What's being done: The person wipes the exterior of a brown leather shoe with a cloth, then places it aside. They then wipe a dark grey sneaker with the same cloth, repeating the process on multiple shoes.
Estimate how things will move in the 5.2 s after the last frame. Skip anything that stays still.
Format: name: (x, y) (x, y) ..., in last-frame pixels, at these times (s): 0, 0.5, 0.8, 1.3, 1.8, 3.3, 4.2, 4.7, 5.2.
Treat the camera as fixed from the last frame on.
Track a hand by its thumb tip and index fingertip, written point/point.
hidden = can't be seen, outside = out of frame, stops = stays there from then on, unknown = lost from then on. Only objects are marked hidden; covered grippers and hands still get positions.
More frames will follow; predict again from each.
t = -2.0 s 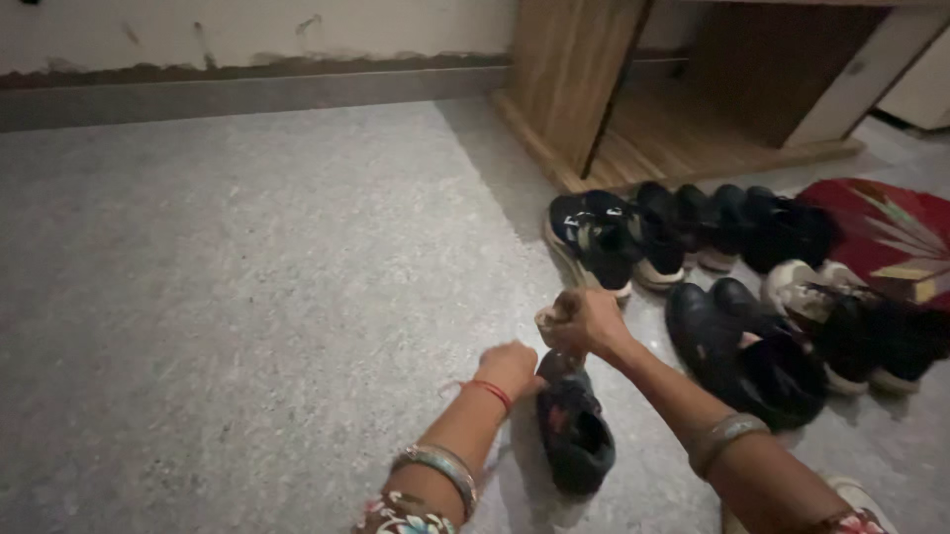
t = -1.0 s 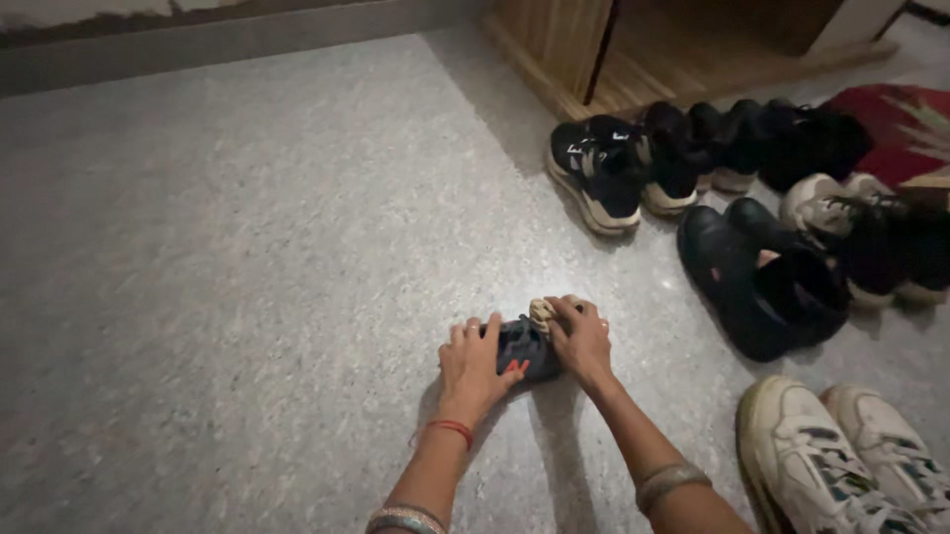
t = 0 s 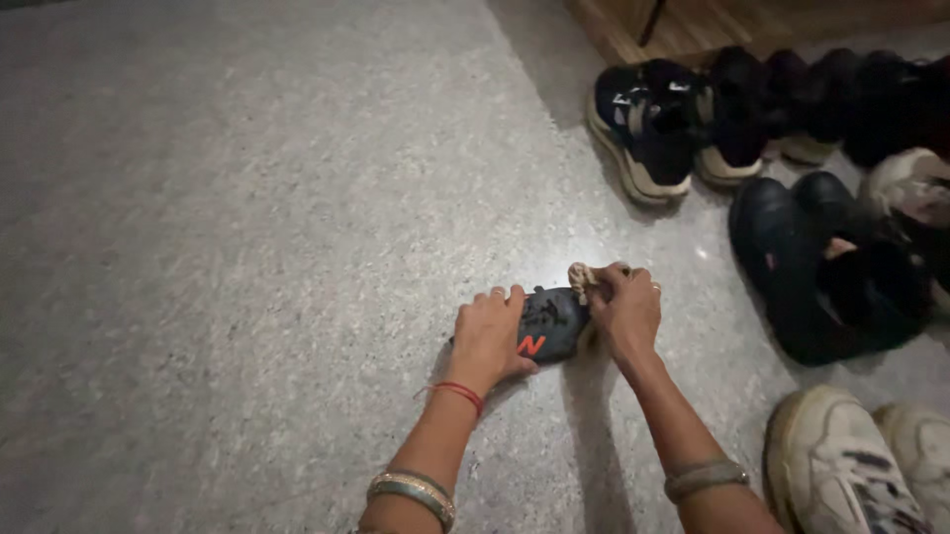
crumpled beige cloth: (585, 282) (579, 280) (546, 343) (571, 302) (581, 305) (558, 254) (559, 319) (540, 324) (534, 337)
left hand: (532, 369)/(511, 303) (533, 355)/(511, 299) (530, 349)/(504, 300) (536, 357)/(507, 300) (533, 353)/(509, 300) (536, 347)/(511, 296) (533, 301)/(503, 302) (520, 303)/(505, 305) (516, 300)/(496, 303)
right hand: (594, 293)/(599, 276) (588, 296)/(587, 274) (547, 358)/(561, 340) (580, 324)/(583, 302) (584, 327)/(588, 306) (565, 255)/(571, 242) (559, 329)/(567, 316) (550, 340)/(554, 313) (542, 361)/(537, 331)

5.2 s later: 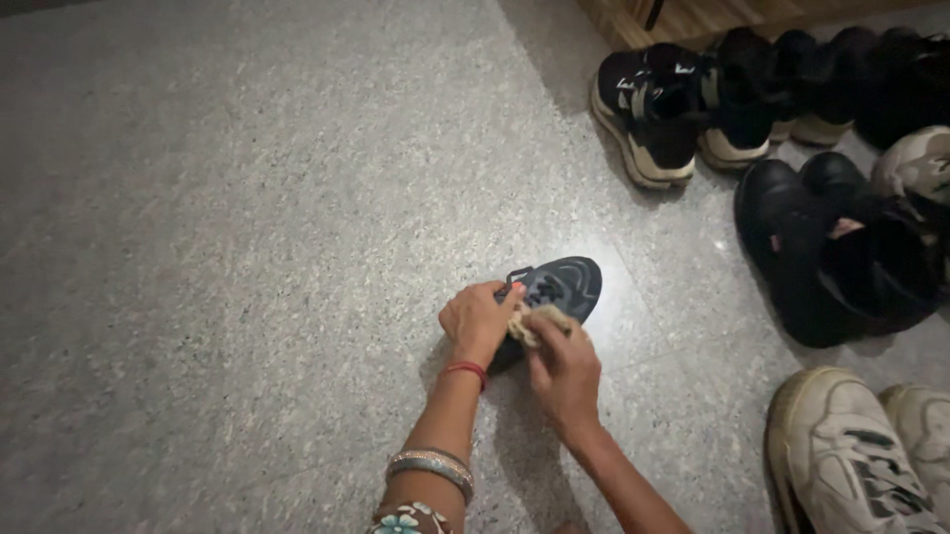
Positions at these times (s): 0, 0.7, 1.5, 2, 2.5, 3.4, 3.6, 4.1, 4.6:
crumpled beige cloth: (536, 323) (586, 292) (578, 294) (572, 302) (572, 296) (575, 295) (524, 338) (540, 325) (572, 301)
right hand: (543, 348)/(540, 318) (592, 317)/(581, 290) (594, 330)/(581, 296) (582, 324)/(575, 297) (582, 321)/(571, 291) (580, 312)/(573, 286) (541, 373)/(526, 343) (551, 357)/(538, 328) (581, 325)/(566, 299)

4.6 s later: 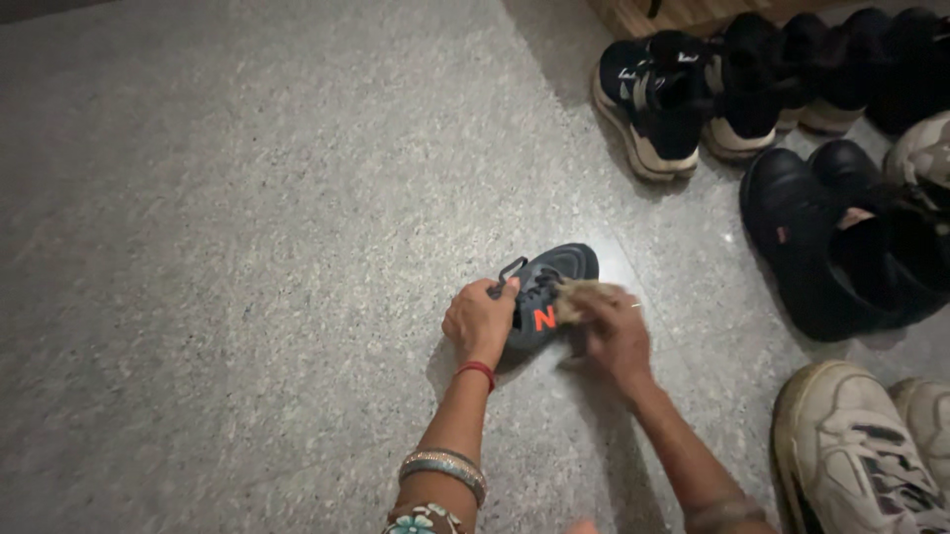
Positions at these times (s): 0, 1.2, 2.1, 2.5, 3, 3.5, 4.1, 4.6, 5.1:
dark grey sneaker with orange N logo: (531, 304) (530, 303) (525, 300) (509, 286) (508, 294) (512, 307) (482, 299) (481, 303) (478, 289)
crumpled beige cloth: (579, 301) (532, 326) (527, 352) (521, 351) (532, 350) (537, 376) (541, 331) (542, 357) (540, 332)
left hand: (514, 282)/(495, 290) (510, 285)/(492, 295) (504, 281)/(487, 292) (486, 278)/(474, 295) (500, 314)/(481, 312) (481, 315)/(475, 318) (484, 310)/(448, 301) (504, 294)/(494, 276) (497, 293)/(490, 273)
right hand: (588, 325)/(573, 299) (541, 355)/(530, 328) (538, 380)/(528, 351) (526, 368)/(527, 345) (537, 362)/(537, 338) (545, 369)/(549, 347) (548, 337)/(551, 315) (534, 346)/(542, 335) (530, 342)/(537, 331)

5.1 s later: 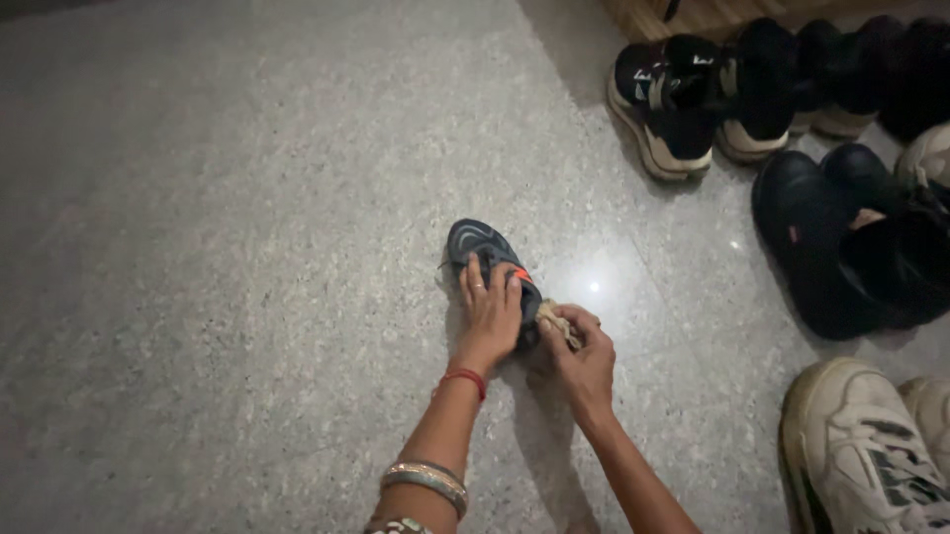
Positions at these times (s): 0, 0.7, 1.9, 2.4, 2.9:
crumpled beige cloth: (557, 323) (556, 328) (543, 296) (549, 307) (553, 318)
right hand: (547, 333)/(553, 323) (545, 327)/(558, 314) (543, 310)/(550, 298) (544, 310)/(558, 298) (546, 318)/(558, 305)

